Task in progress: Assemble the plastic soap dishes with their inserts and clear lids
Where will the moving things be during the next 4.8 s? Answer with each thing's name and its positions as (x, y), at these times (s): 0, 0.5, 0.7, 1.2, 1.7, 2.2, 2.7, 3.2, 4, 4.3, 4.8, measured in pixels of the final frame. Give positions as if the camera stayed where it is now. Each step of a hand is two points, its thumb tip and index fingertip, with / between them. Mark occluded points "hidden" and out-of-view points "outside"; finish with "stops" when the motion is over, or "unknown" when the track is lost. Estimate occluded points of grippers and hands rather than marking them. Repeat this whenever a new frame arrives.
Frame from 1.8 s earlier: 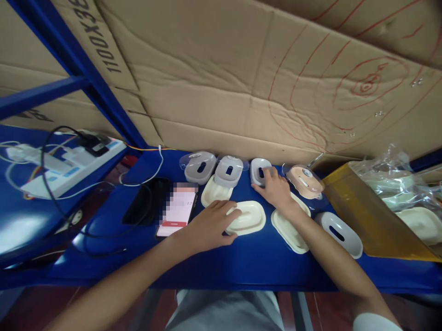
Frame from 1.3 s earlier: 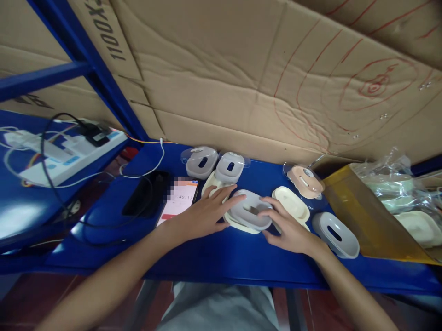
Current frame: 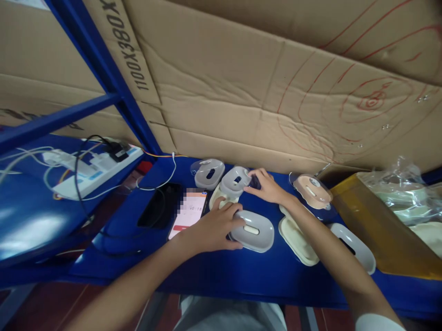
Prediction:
grey slotted soap dish insert: (251, 230) (252, 225) (256, 225) (255, 226) (252, 225) (254, 224) (252, 223) (249, 225) (249, 223) (247, 223) (262, 197)
clear plastic lid: (241, 177) (261, 214) (256, 218) (253, 221) (252, 220) (254, 219) (252, 218) (250, 220) (250, 219) (248, 218) (263, 192)
left hand: (242, 246)/(245, 227) (243, 238)/(250, 209) (244, 238)/(251, 204) (244, 240)/(252, 210) (245, 239)/(254, 211) (244, 238)/(255, 208) (243, 238)/(255, 208) (245, 238)/(256, 209) (243, 235)/(254, 207) (242, 235)/(253, 206) (237, 213)/(239, 198)
right hand: (245, 187)/(246, 174) (274, 237)/(266, 214) (268, 242)/(255, 221) (259, 244)/(251, 225) (257, 244)/(249, 221) (257, 244)/(252, 219) (257, 244)/(250, 221) (258, 245)/(249, 221) (257, 242)/(249, 219) (256, 243)/(247, 219) (273, 210)/(268, 193)

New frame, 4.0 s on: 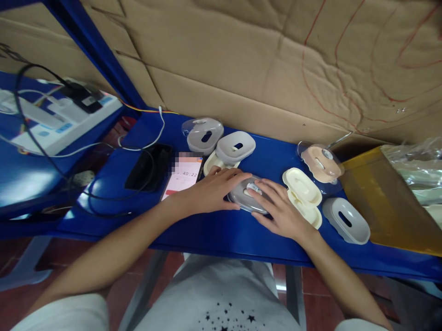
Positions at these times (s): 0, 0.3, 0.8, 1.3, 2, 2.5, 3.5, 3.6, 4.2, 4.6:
cream soap dish base: (216, 165) (216, 165) (224, 168) (239, 182) hidden hidden hidden hidden hidden hidden
grey slotted soap dish insert: (250, 195) (248, 194) (267, 166) (283, 147) stops
grey slotted soap dish insert: (236, 147) (236, 147) (236, 147) (246, 155) (248, 173) (243, 175) (247, 183) (247, 183) (250, 186) (247, 183)
clear plastic lid: (251, 189) (248, 189) (269, 161) (284, 142) stops
clear plastic lid: (198, 128) (198, 128) (198, 128) (198, 128) (198, 128) (198, 128) (216, 128) (233, 123) (250, 180) (248, 178)
left hand: (240, 205)/(255, 177) (240, 204)/(255, 176) (235, 182)/(238, 166) (233, 193)/(239, 188) (238, 192)/(240, 163) (236, 191)/(237, 164) (233, 199)/(245, 167) (234, 199)/(244, 163) (237, 199)/(247, 161) (241, 198)/(251, 166)
right hand: (255, 212)/(249, 189) (254, 212)/(246, 189) (276, 182)/(272, 163) (254, 174)/(244, 168) (245, 193)/(235, 181) (252, 182)/(243, 173) (220, 136)/(224, 126) (237, 138)/(238, 130) (258, 201)/(252, 181) (253, 200)/(250, 177)

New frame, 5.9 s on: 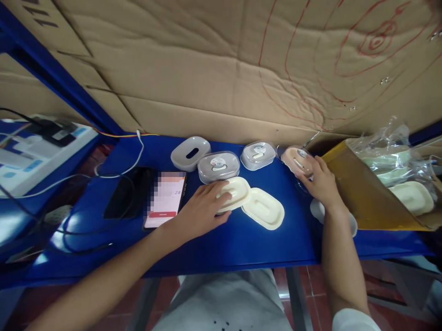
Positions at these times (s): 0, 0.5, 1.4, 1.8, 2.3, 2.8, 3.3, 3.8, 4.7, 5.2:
cream soap dish base: (232, 193) (223, 197) (232, 199) (232, 199) (232, 201) (232, 200) (233, 207) hidden hidden hidden
grey slotted soap dish insert: (334, 218) (334, 218) (334, 218) (334, 218) (334, 218) (334, 218) (300, 206) (227, 206) (230, 199) (233, 197)
pink slotted soap dish insert: (298, 162) (299, 159) (290, 167) (281, 172) (283, 172) (287, 165) stops
clear plastic lid: hidden hidden (275, 165) (261, 178) (261, 178) (261, 178) (261, 178) (261, 178) (248, 178) (234, 190)
clear plastic lid: (301, 155) (300, 152) (290, 162) (285, 167) (284, 167) (288, 160) stops
left hand: (225, 210)/(230, 202) (211, 213)/(220, 207) (223, 214)/(234, 193) (223, 215)/(234, 192) (223, 216)/(233, 198) (222, 217)/(232, 196) (219, 220)/(233, 189) (220, 223)/(234, 193) (239, 213)/(230, 167) (229, 211)/(234, 177)
right hand: (297, 173)/(308, 156) (284, 169)/(282, 158) (276, 176)/(277, 176) (259, 191)/(259, 190) (279, 185)/(279, 162) (322, 199)/(329, 177) (297, 223)/(298, 203) (233, 227)/(227, 204) (266, 191)/(266, 191) (256, 197)/(257, 188)

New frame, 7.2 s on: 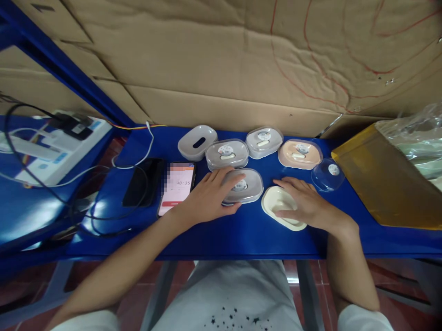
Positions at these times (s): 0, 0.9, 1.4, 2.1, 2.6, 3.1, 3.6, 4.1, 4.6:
cream soap dish base: (284, 208) (286, 213) (293, 215) hidden hidden hidden hidden hidden hidden
grey slotted soap dish insert: (198, 143) (199, 141) (198, 122) (287, 210) (276, 226) (259, 227) (259, 232) (273, 225) (326, 183)
clear plastic lid: (329, 174) (329, 174) (329, 174) (329, 174) (328, 174) (316, 211) (259, 228) (273, 221) (325, 178)
left hand: (236, 201)/(243, 178) (206, 155)/(201, 135) (204, 145)/(196, 121) (275, 226)/(288, 211) (261, 247)/(279, 227) (243, 248)/(248, 211) (246, 250)/(249, 210) (246, 249)/(253, 221) (238, 195)/(245, 177)
right hand: (276, 212)/(273, 182) (282, 223)/(272, 192) (286, 210)/(280, 186) (295, 232)/(296, 208) (323, 198)/(327, 179) (324, 233)/(329, 209) (272, 252)/(260, 234) (279, 245)/(276, 224) (319, 194)/(326, 171)

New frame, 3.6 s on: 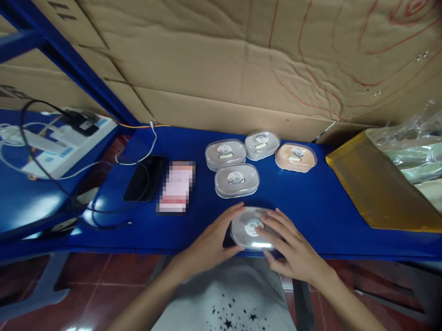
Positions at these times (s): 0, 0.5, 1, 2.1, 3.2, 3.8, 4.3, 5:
cream soap dish base: hidden hidden hidden (250, 214) (244, 197) (240, 198) (238, 217) (238, 217)
grey slotted soap dish insert: (254, 230) (266, 225) (322, 187) (337, 187) stops
grey slotted soap dish insert: (237, 182) (237, 182) (238, 182) (253, 194) (284, 166) (283, 172) (283, 173) (294, 206)
clear plastic lid: (262, 141) (262, 141) (262, 141) (262, 141) (262, 141) (262, 141) (262, 141) (276, 142)
clear plastic lid: (225, 151) (225, 151) (225, 151) (225, 151) (225, 151) (225, 151) (225, 144) (211, 139)
clear plastic lid: (236, 177) (236, 177) (238, 178) (260, 170) stops
clear plastic lid: (254, 226) (267, 221) (321, 182) (337, 183) stops
left hand: (241, 247)/(245, 208) (241, 246)/(249, 218) (235, 193)/(242, 176) (250, 211)/(252, 195) (232, 211)/(243, 186) (237, 198)/(238, 174) (228, 150)/(221, 140) (233, 170)/(231, 161)
right hand: (266, 250)/(254, 230) (273, 243)/(270, 222) (313, 195)/(319, 173) (252, 214)/(247, 199) (271, 189)/(255, 177) (276, 182)/(276, 168) (273, 160)/(265, 151) (268, 147)/(263, 141)

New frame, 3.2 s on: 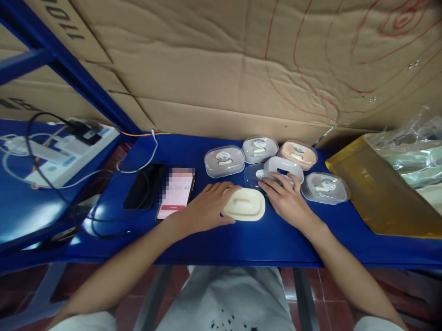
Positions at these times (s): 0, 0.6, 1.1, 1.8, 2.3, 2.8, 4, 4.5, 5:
cream soap dish base: (244, 204) (239, 207) (236, 227) (236, 227) (236, 227) (236, 227) (236, 227) (238, 226) (218, 221)
grey slotted soap dish insert: (260, 151) (260, 151) (260, 151) (260, 151) (261, 157) (261, 155) (268, 147) stops
grey slotted soap dish insert: (284, 172) (283, 177) (282, 178) (295, 213) stops
pink slotted soap dish insert: (298, 155) (298, 155) (298, 155) (298, 155) (298, 155) (298, 155) (298, 155) (302, 165) (312, 151)
clear plastic lid: (260, 146) (260, 146) (260, 146) (275, 147) (270, 139) (270, 139) hidden hidden hidden
clear plastic lid: (224, 157) (224, 157) (224, 151) (211, 146) stops
clear plastic lid: (299, 150) (299, 150) (299, 150) (299, 150) (299, 150) (299, 150) (322, 148) (332, 158) (332, 158)
left hand: (232, 218)/(243, 192) (236, 205)/(238, 180) (227, 156)/(221, 147) (233, 176)/(231, 167) (234, 170)/(233, 167) (230, 173)/(239, 166) (247, 190)/(249, 177) (258, 240)/(265, 216) (246, 205)/(260, 203)
right hand: (271, 195)/(255, 183) (276, 188)/(276, 173) (272, 165)/(265, 157) (267, 152)/(262, 146) (258, 166)/(253, 158) (263, 158)/(257, 152) (319, 145)/(313, 141) (289, 167)/(287, 162) (334, 151)/(322, 147)

